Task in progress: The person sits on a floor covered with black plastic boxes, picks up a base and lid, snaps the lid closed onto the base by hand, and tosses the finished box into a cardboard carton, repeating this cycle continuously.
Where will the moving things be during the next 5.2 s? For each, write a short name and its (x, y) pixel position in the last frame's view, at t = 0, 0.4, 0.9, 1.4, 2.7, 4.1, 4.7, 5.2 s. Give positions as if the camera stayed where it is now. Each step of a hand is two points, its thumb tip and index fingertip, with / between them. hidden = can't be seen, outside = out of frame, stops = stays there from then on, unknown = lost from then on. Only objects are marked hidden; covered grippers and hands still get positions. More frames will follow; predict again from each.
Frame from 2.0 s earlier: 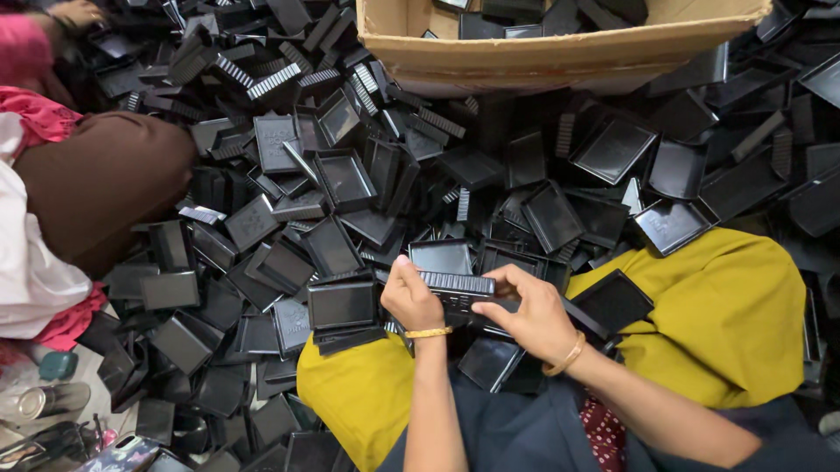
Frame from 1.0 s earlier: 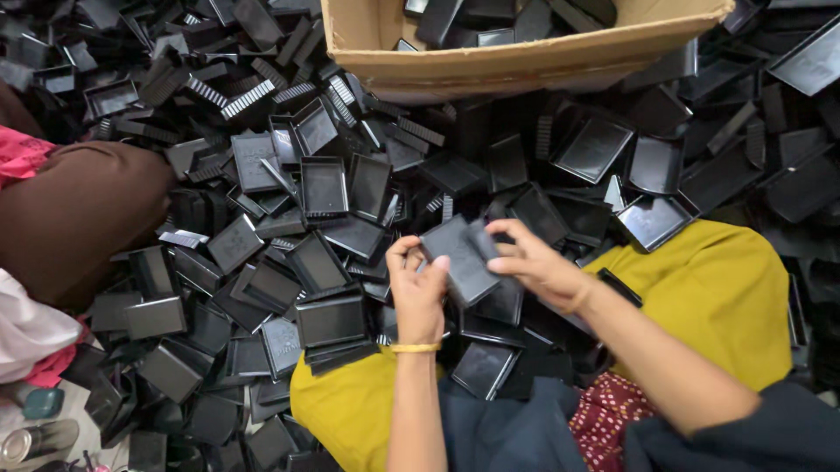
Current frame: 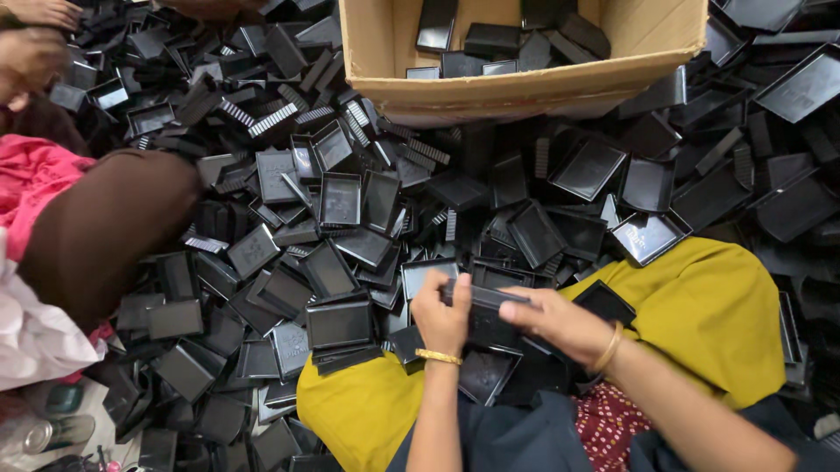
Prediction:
black plastic box base: (483, 302) (475, 179) hidden hidden hidden hidden hidden hidden
black plastic box lid: (486, 294) (477, 172) hidden hidden hidden hidden hidden hidden
black plastic box base: hidden hidden hidden hidden (388, 332) (494, 312) (466, 238) hidden
black plastic box lid: hidden hidden hidden hidden (515, 237) (511, 308) (468, 232) hidden
left hand: (465, 276)/(455, 285) (431, 273)/(430, 266) (422, 240)/(409, 232) (413, 214)/(389, 195) (342, 318)/(352, 292) (463, 253)/(500, 246) (420, 268)/(422, 278) (392, 263)/(391, 249)
right hand: (501, 311)/(485, 303) (515, 198)/(515, 183) (524, 219)/(519, 206) (571, 94)/(590, 58) (515, 225)/(520, 205) (514, 368)/(499, 263) (500, 253)/(513, 239) (452, 266)/(425, 236)

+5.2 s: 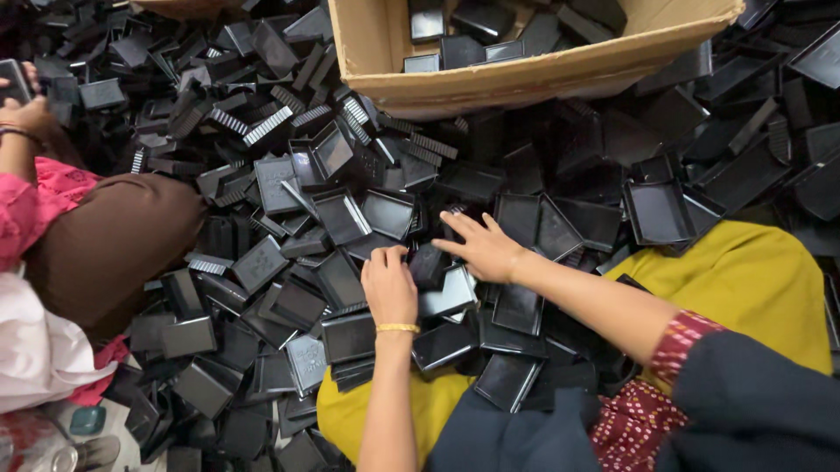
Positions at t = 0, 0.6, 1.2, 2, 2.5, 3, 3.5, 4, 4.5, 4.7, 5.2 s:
cardboard carton: (528, 52) (528, 52) (528, 52) (528, 52) (528, 52) (528, 52) (528, 52) (528, 52) (544, 23) (549, 14) (563, 93)
black plastic box base: (425, 266) (458, 255) (458, 276) (505, 299) (504, 8) outside outside outside hidden hidden hidden
black plastic box lid: (455, 220) (517, 217) (468, 268) (508, 291) (504, 4) outside outside outside hidden hidden hidden
black plastic box base: hidden (385, 219) (385, 219) (385, 219) (389, 219) (425, 263) (448, 325) (464, 322) (448, 298) (439, 300) (483, 295)
black plastic box lid: hidden hidden hidden hidden hidden hidden hidden (669, 110) (532, 10) outside (512, 273)
left hand: (404, 262)/(402, 248) (431, 263)/(426, 243) (421, 259)/(443, 232) (466, 256)/(478, 264) (410, 243)/(400, 238) (399, 283)/(380, 253) (416, 302)/(425, 288) (419, 298)/(443, 279) (397, 277)/(423, 253) (386, 278)/(411, 251) (437, 262)/(466, 237)
right hand: (467, 262)/(437, 233) (541, 234)/(529, 224) (483, 298)/(482, 256) (516, 294)/(502, 293) (540, 114)/(522, 115) (593, 211)/(596, 186) (604, 146)/(618, 132) (680, 116)/(710, 77) unknown

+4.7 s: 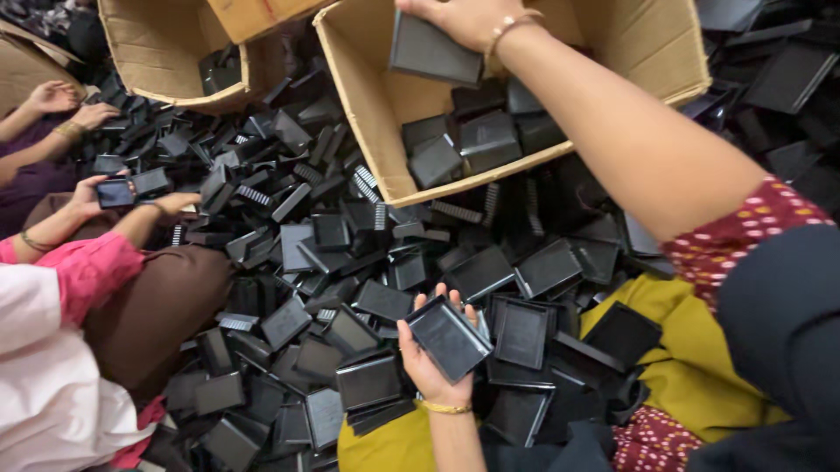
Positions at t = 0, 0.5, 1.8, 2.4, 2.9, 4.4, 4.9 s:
cardboard carton: (505, 92) (510, 168) stops
black plastic box base: (448, 338) (487, 329) hidden hidden hidden hidden hidden
black plastic box lid: (436, 50) (515, 308) hidden hidden hidden hidden hidden
black plastic box base: hidden hidden (485, 292) (493, 349) (532, 350) hidden hidden
black plastic box lid: hidden hidden hidden (575, 276) (552, 316) hidden hidden
black plastic box base: hidden hidden hidden hidden hidden (509, 328) (520, 344)
black plastic box lid: hidden hidden hidden hidden hidden (581, 253) (531, 331)
left hand: (399, 322)/(420, 294) (444, 303)/(469, 277) (484, 314)/(472, 306) (448, 333)/(478, 307) (491, 313)/(521, 302) (492, 293)/(482, 277) (476, 315)/(497, 299)
right hand: (392, 6)/(426, 18) (513, 337)/(513, 284) (602, 273)/(601, 264) (595, 275)/(589, 259) (561, 354)/(557, 308) (596, 285)/(576, 264) (537, 364)/(542, 309)

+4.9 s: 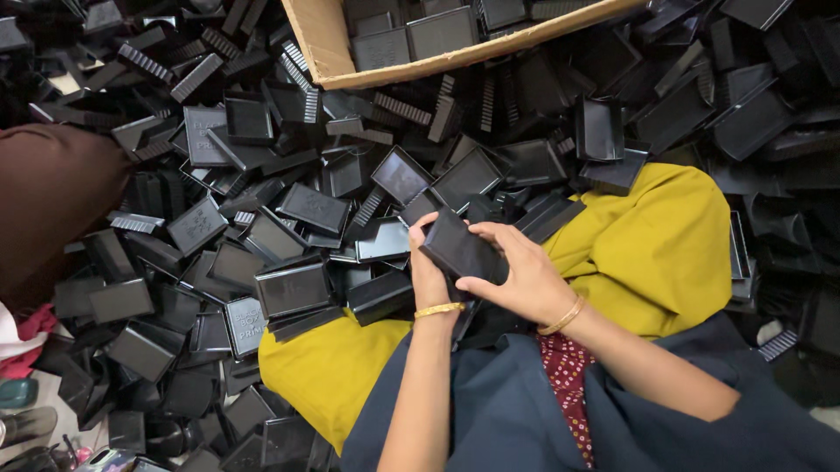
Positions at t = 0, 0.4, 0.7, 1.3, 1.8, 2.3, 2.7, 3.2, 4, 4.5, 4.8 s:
black plastic box lid: (465, 248) (462, 247) (456, 264) hidden hidden hidden hidden hidden hidden hidden hidden
black plastic box base: hidden (427, 214) (427, 214) (460, 213) (452, 265) (447, 258) (446, 260) hidden hidden hidden hidden
black plastic box lid: hidden hidden hidden (535, 227) (465, 244) (457, 249) (449, 243) hidden hidden hidden hidden
black plastic box base: (402, 176) (402, 176) (402, 176) (402, 176) (402, 176) (402, 176) (402, 176) (406, 179) (459, 266) (462, 275) (468, 274)
black plastic box lid: hidden hidden hidden hidden hidden hidden hidden hidden (494, 228) (490, 270) (476, 269)
left hand: (411, 229)/(435, 215) (416, 231)/(443, 213) (406, 234)/(413, 252) (485, 223)/(457, 187) (412, 231)/(430, 217) (409, 232)/(432, 216) (397, 209)/(406, 219) (406, 189)/(408, 172) (441, 239)/(435, 226) (428, 231)/(450, 226) (432, 234)/(460, 222)
right hand: (467, 280)/(478, 226) (473, 274)/(472, 245) (475, 289)/(474, 269) (554, 229)/(529, 200) (468, 270)/(476, 217) (467, 273)/(458, 240) (464, 256)/(464, 232) (483, 263)/(484, 214) (491, 257)/(503, 233) (488, 267)/(492, 225) (472, 282)/(475, 244)

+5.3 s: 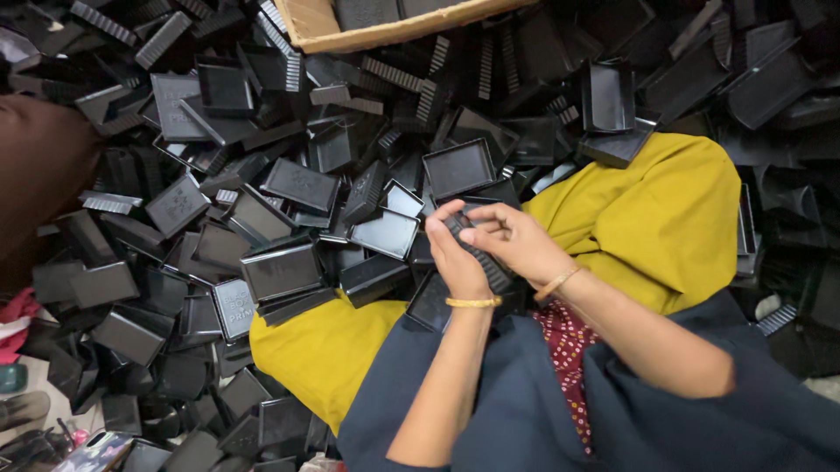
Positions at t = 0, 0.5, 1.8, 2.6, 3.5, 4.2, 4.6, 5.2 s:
black plastic box base: (472, 258) (449, 231) hidden hidden hidden hidden hidden hidden
black plastic box lid: (479, 252) (452, 216) hidden hidden hidden hidden hidden hidden
black plastic box base: hidden hidden (405, 250) (458, 227) (442, 32) hidden hidden hidden
black plastic box lid: hidden hidden (535, 136) (477, 209) (445, 27) hidden hidden hidden
black plastic box base: hidden hidden hidden hidden (457, 206) (402, 209) (398, 240) (457, 254)
black plastic box lid: hidden hidden hidden hidden hidden (479, 207) (456, 211) (465, 251)
left hand: (433, 217)/(462, 207) (397, 193)/(418, 196) (351, 231)/(387, 207) (422, 196)/(450, 181) (455, 215)/(447, 208) (364, 202)/(363, 176) (347, 217)/(384, 195) (421, 201)/(452, 203)
right hand: (473, 235)/(470, 219) (471, 223)/(474, 195) (536, 184)/(524, 166) (480, 246)/(488, 187) (486, 70)/(480, 49) (502, 222)/(500, 212) (461, 233)/(472, 215) (455, 249)/(448, 231)

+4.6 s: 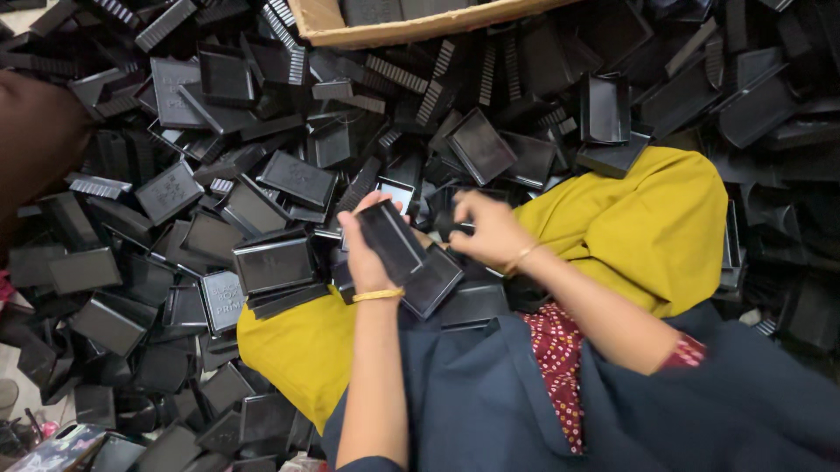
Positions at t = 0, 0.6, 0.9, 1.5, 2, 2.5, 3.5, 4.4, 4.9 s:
black plastic box base: (391, 240) (450, 256) (437, 252) hidden hidden hidden hidden hidden hidden
black plastic box lid: (450, 214) (458, 253) (441, 241) hidden hidden hidden hidden hidden hidden
black plastic box base: hidden hidden hidden (410, 234) (433, 234) (445, 232) (448, 246) hidden hidden
black plastic box lid: hidden hidden hidden (463, 260) (448, 223) (460, 224) (455, 242) hidden hidden
black plastic box base: hidden hidden hidden hidden hidden hidden hidden (339, 189) (429, 232)
black plastic box lid: hidden hidden hidden hidden (377, 219) (377, 219) (377, 219) (387, 221) (448, 231)
left hand: (341, 214)/(380, 194) (417, 202)/(447, 205) (383, 208)/(406, 223) (395, 211)/(384, 208) (396, 202)/(417, 183) (402, 204)/(435, 189) (413, 203)/(443, 200) (325, 205)/(312, 176) (412, 216)/(409, 188)
right hand: (455, 237)/(466, 219) (449, 250)/(441, 233) (453, 274)/(460, 244) (468, 249)/(463, 234) (460, 218)/(464, 196) (451, 254)/(466, 196) (465, 250)/(455, 215) (410, 245)/(403, 224) (454, 263)/(457, 218)

